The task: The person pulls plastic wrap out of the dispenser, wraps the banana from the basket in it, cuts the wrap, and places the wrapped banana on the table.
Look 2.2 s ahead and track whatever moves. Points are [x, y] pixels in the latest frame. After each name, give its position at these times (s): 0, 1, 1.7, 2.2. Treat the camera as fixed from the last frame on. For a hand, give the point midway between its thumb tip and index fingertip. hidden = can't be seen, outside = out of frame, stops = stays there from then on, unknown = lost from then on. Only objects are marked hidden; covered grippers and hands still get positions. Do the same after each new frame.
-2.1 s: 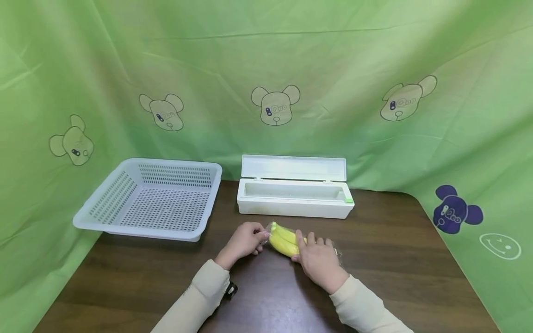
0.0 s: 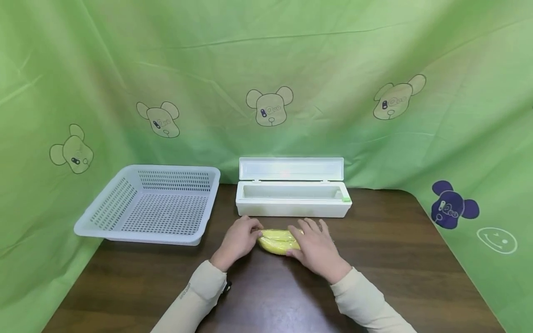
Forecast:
yellow banana bunch in plastic wrap: [281, 242] [271, 234] [292, 236] [328, 236]
left hand: [276, 232] [269, 239] [284, 234] [319, 230]
right hand: [301, 239] [290, 215] [326, 221] [364, 225]

